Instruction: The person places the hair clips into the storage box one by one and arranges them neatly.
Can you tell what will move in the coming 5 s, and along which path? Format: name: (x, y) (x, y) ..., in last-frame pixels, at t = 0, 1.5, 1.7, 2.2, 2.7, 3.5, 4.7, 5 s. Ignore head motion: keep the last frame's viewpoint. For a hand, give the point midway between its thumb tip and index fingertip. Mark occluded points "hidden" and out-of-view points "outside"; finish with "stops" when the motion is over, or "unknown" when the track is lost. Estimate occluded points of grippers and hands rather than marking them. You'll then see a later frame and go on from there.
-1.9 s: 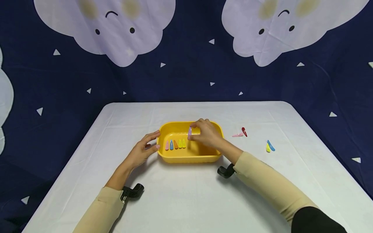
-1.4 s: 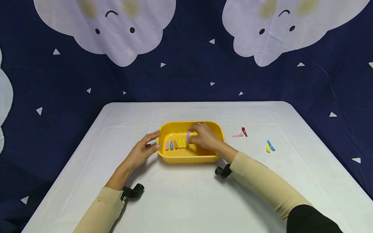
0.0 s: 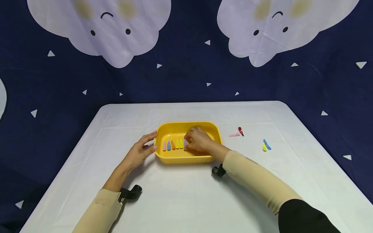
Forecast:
right hand: (185, 145) (184, 139) (186, 134) (203, 120) (234, 119) (265, 134) (267, 145) (267, 145)

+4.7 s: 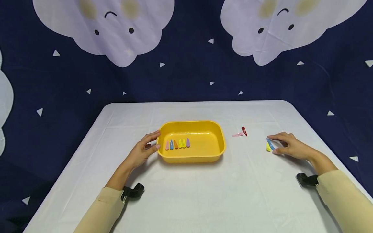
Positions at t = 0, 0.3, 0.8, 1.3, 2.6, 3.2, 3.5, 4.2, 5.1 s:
blue hair clip: (271, 145) (270, 145) (271, 145) (271, 144) (262, 126) (245, 123) (231, 122) (208, 126) (192, 132)
right hand: (271, 145) (271, 145) (271, 145) (272, 144) (263, 127) (244, 124) (231, 122) (207, 126) (191, 132)

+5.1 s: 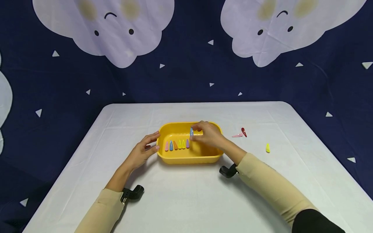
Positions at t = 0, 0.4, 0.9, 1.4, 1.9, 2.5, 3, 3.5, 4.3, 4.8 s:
blue hair clip: (192, 133) (191, 136) (191, 139) (191, 142) stops
right hand: (191, 133) (190, 135) (191, 140) (191, 144) (191, 144) (190, 145) (190, 143) (194, 133) (223, 125) (243, 126)

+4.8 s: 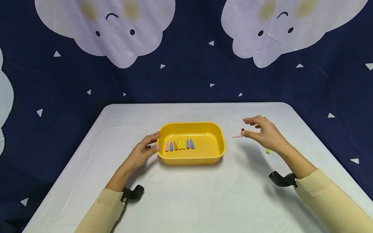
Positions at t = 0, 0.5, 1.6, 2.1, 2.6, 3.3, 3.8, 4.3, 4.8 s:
yellow hair clip: (268, 151) (268, 151) (267, 148) (268, 147) (268, 147) (268, 147) (269, 147) (268, 142) (259, 135)
right hand: (243, 127) (255, 131) (268, 145) (269, 147) (268, 148) (268, 148) (269, 147) (268, 143) (259, 136)

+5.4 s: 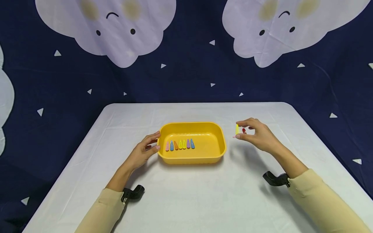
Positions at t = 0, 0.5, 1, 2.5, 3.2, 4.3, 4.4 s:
yellow hair clip: (237, 129) (215, 130) (202, 133) (197, 141) stops
right hand: (237, 130) (216, 131) (203, 133) (197, 143) stops

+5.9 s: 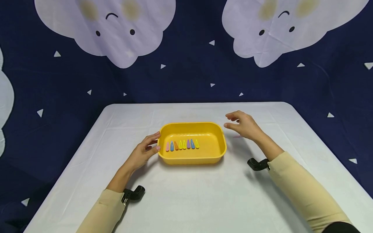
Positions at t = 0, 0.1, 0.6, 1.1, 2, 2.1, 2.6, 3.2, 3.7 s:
right hand: (226, 121) (229, 122) (237, 128) (237, 135) (238, 133) (238, 132) (238, 133) stops

